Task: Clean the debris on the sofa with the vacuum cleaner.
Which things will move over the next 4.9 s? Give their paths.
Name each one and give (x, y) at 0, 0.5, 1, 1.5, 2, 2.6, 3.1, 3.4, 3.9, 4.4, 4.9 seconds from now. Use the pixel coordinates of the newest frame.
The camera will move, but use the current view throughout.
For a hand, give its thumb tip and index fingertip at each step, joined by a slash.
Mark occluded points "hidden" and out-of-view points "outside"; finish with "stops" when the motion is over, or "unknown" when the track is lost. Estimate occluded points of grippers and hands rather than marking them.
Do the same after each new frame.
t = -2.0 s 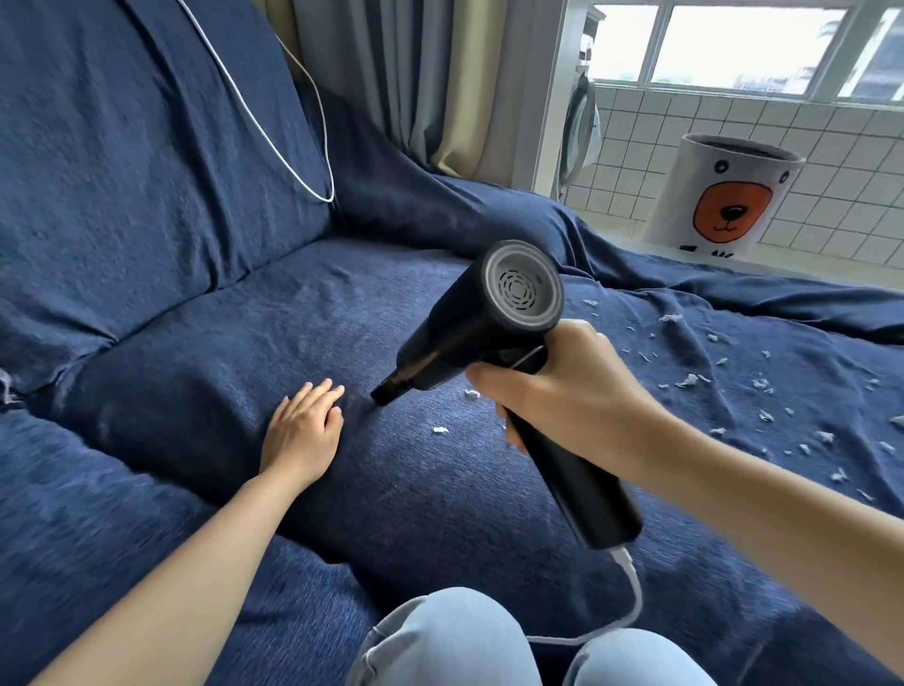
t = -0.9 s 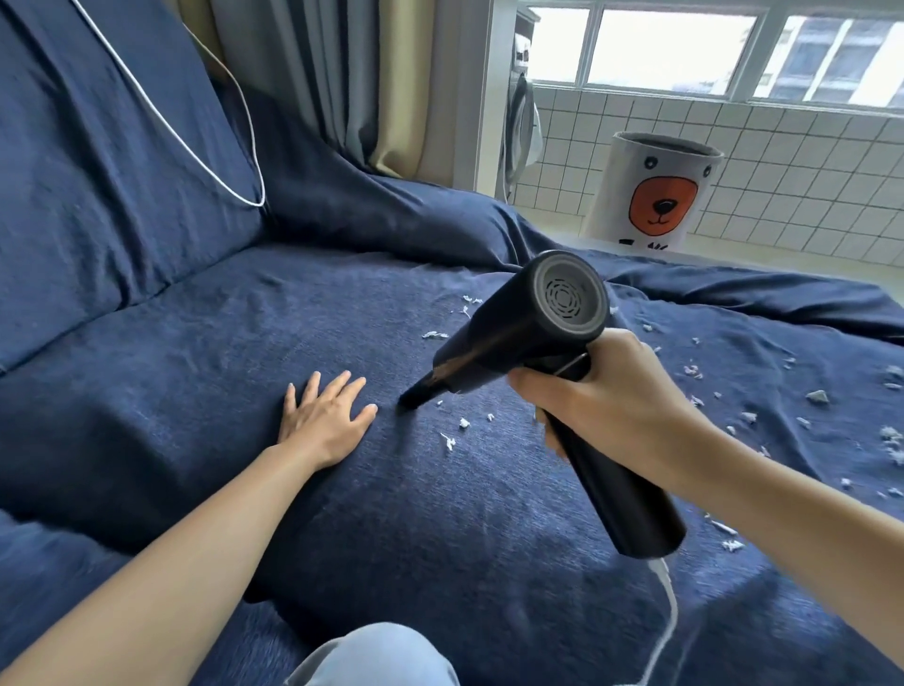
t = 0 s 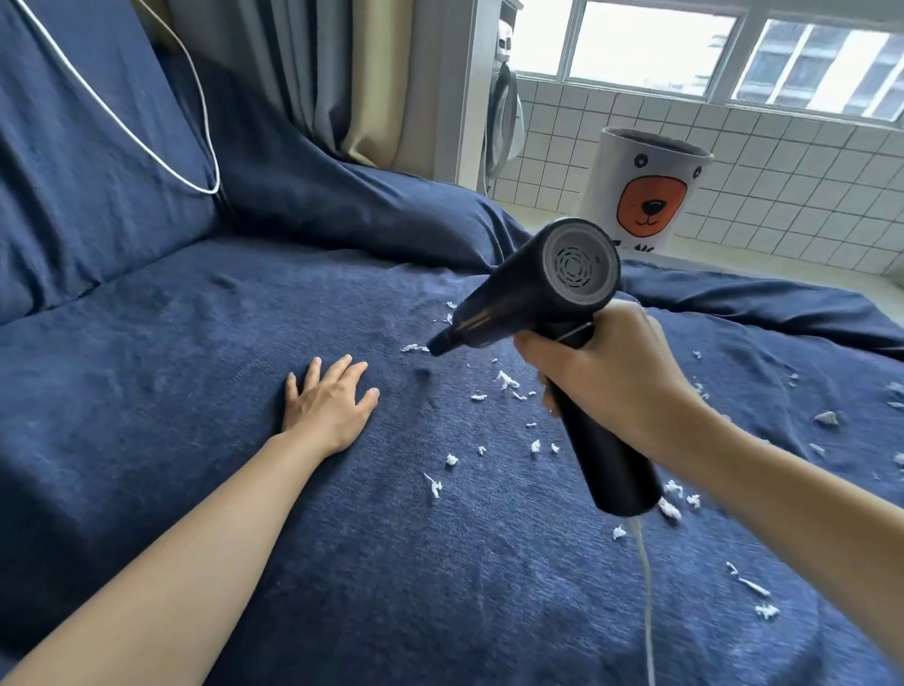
black handheld vacuum cleaner: (551, 308) (523, 294) (538, 267) (524, 267) (541, 257) (585, 264) (613, 267) (621, 271) (621, 271) (652, 305) (686, 342)
left hand: (376, 385)/(362, 359) (376, 383)/(364, 356) (384, 366)/(374, 341) (382, 367)/(373, 340) (381, 368)/(372, 340) (380, 368)/(371, 341) (379, 369)/(371, 341) (381, 368)/(372, 341) (379, 369)/(373, 343) (392, 399)/(376, 366) (389, 425)/(373, 391)
right hand: (524, 338)/(544, 364) (500, 314)/(518, 339) (515, 293)/(530, 312) (505, 290)/(516, 309) (520, 280)/(529, 296) (561, 280)/(570, 300) (590, 284)/(597, 306) (596, 282)/(605, 308) (599, 284)/(608, 305) (626, 327)/(644, 354) (655, 365)/(683, 391)

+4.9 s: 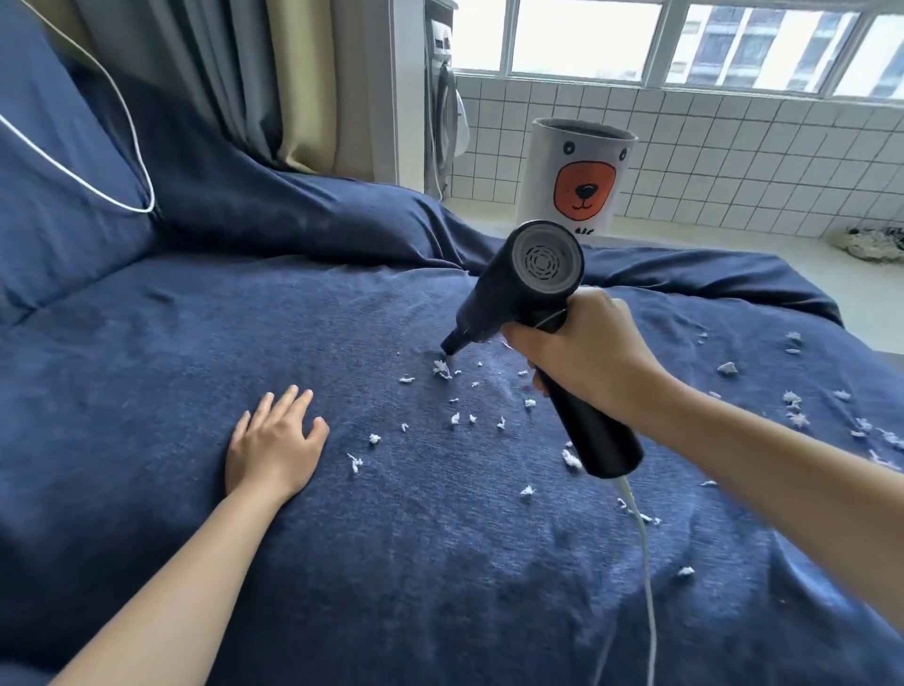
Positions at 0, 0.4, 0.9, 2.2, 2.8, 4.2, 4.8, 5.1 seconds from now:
black handheld vacuum cleaner: (531, 304) (484, 307) (524, 333) (544, 404) (562, 420) (701, 390) (663, 364) (655, 344)
left hand: (317, 414)/(303, 385) (313, 423)/(301, 393) (309, 437)/(297, 405) (309, 440)/(297, 408) (306, 441)/(296, 408) (392, 427)/(374, 398) (390, 427)/(375, 395) (433, 409)/(418, 379)
right hand: (512, 328)/(529, 347) (465, 330)/(485, 350) (501, 362)/(526, 385) (520, 435)/(555, 470) (531, 463)/(569, 502) (667, 427)/(715, 475) (628, 385)/(661, 422) (624, 362)/(650, 393)

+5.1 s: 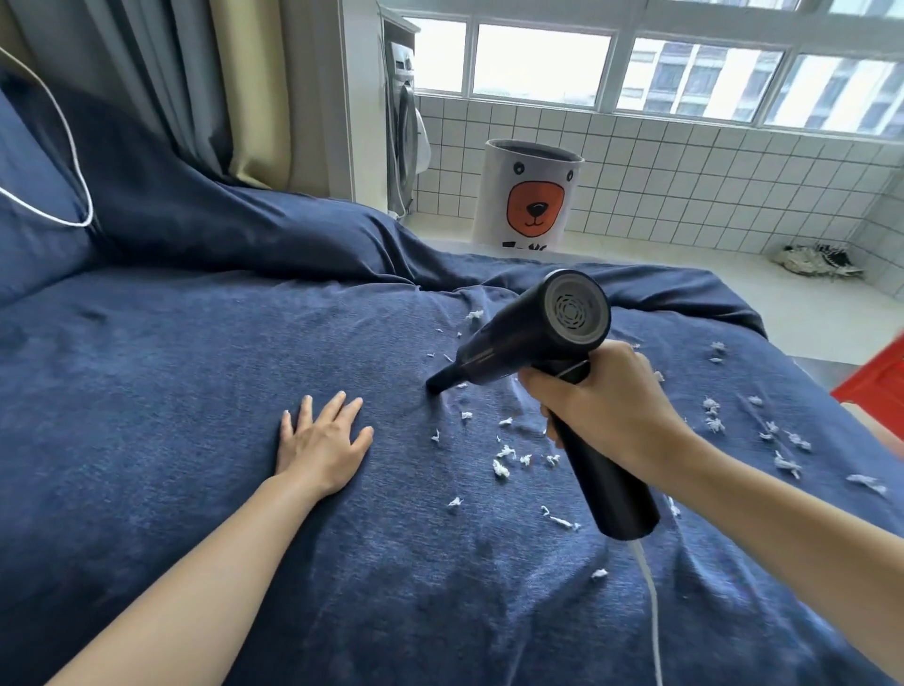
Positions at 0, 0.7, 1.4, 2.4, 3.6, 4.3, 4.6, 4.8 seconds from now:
black handheld vacuum cleaner: (552, 355) (542, 298) (541, 271) (589, 281) (617, 314) (568, 320) (609, 322) (639, 330)
left hand: (370, 423)/(357, 393) (402, 388)/(393, 362) (400, 384)/(393, 357) (399, 385)/(394, 358) (394, 395)/(388, 369) (392, 408)/(384, 381) (394, 409)/(385, 384) (401, 414)/(393, 389)
right hand: (527, 373)/(548, 402) (521, 317)/(536, 338) (520, 289)/(529, 305) (570, 297)/(577, 315) (585, 330)/(602, 356) (541, 340)/(553, 358) (580, 340)/(596, 361) (612, 348)/(629, 375)

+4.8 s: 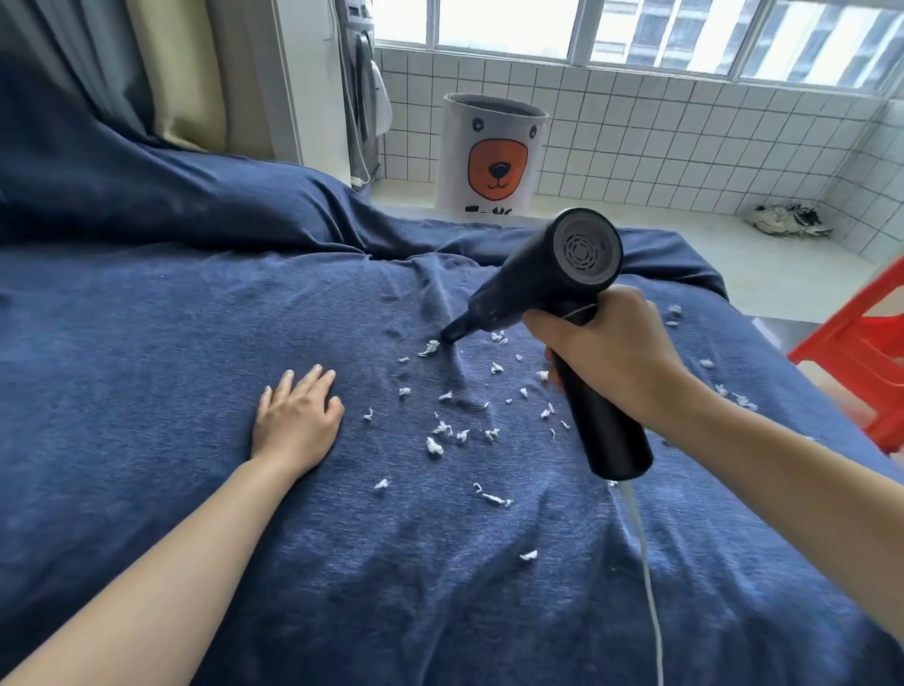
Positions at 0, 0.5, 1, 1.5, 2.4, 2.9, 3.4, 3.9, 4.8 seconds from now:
black handheld vacuum cleaner: (562, 294) (535, 314) (545, 313) (528, 300) (557, 363) (574, 402) (713, 443) (726, 405) (648, 369)
left hand: (333, 394)/(327, 366) (343, 417)/(337, 384) (344, 418)/(336, 385) (344, 417)/(335, 383) (337, 429)/(332, 395) (335, 439)/(329, 404) (348, 431)/(339, 403) (391, 432)/(381, 401) (386, 436)/(379, 403)
right hand: (534, 315)/(552, 344) (510, 335)/(532, 362) (513, 335)/(534, 362) (495, 329)/(512, 352) (506, 405)/(538, 437) (525, 447)/(563, 484) (656, 492)/(699, 533) (670, 442)/(716, 487) (612, 395)/(636, 430)

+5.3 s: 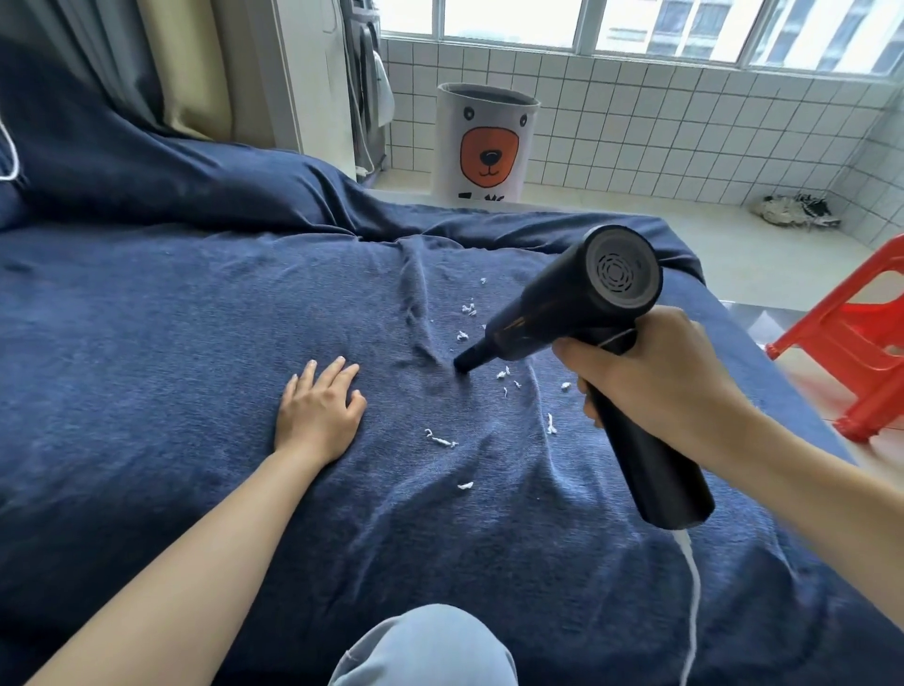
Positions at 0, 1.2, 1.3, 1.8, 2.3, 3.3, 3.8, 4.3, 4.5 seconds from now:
black handheld vacuum cleaner: (593, 320) (523, 274) (536, 269) (571, 256) (567, 232) (660, 283) (691, 318) (723, 339) (730, 359)
left hand: (357, 389)/(352, 361) (356, 389)/(352, 360) (356, 388)/(351, 359) (406, 357)/(399, 331) (407, 343)/(400, 317) (417, 373)/(407, 347) (406, 411)/(404, 383) (401, 419)/(399, 389) (398, 428)/(396, 397)
right hand: (563, 343)/(584, 374) (502, 292)/(515, 315) (512, 289)/(525, 310) (549, 270)/(562, 290) (546, 248)/(554, 264) (628, 309)/(649, 330) (656, 342)/(682, 371) (685, 370)/(707, 395) (686, 393)/(716, 423)

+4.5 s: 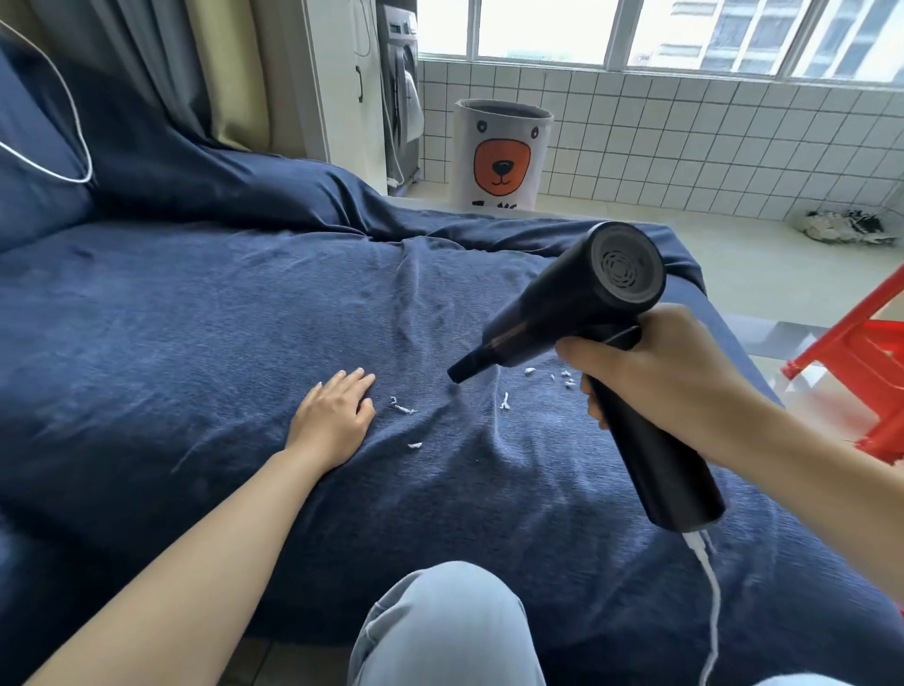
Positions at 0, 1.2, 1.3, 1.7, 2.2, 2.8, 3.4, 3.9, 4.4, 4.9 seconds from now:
black handheld vacuum cleaner: (596, 318) (716, 356) (734, 362) (719, 353) (722, 346) (722, 330) (656, 300) (658, 280) (639, 257) (632, 249)
left hand: (365, 396)/(369, 370) (395, 394)/(390, 377) (417, 391)/(410, 374) (476, 391)/(465, 369) (481, 379)/(474, 359) (503, 368)/(483, 354) (510, 357)/(492, 332) (515, 346)/(497, 319) stops
right hand: (561, 347)/(583, 374) (667, 386)/(708, 429) (684, 388)/(723, 432) (677, 379)/(705, 417) (682, 373)/(706, 404) (683, 353)/(712, 389) (627, 318)/(650, 345) (636, 293)/(653, 319) (616, 272)/(628, 291) (610, 263)/(618, 279)

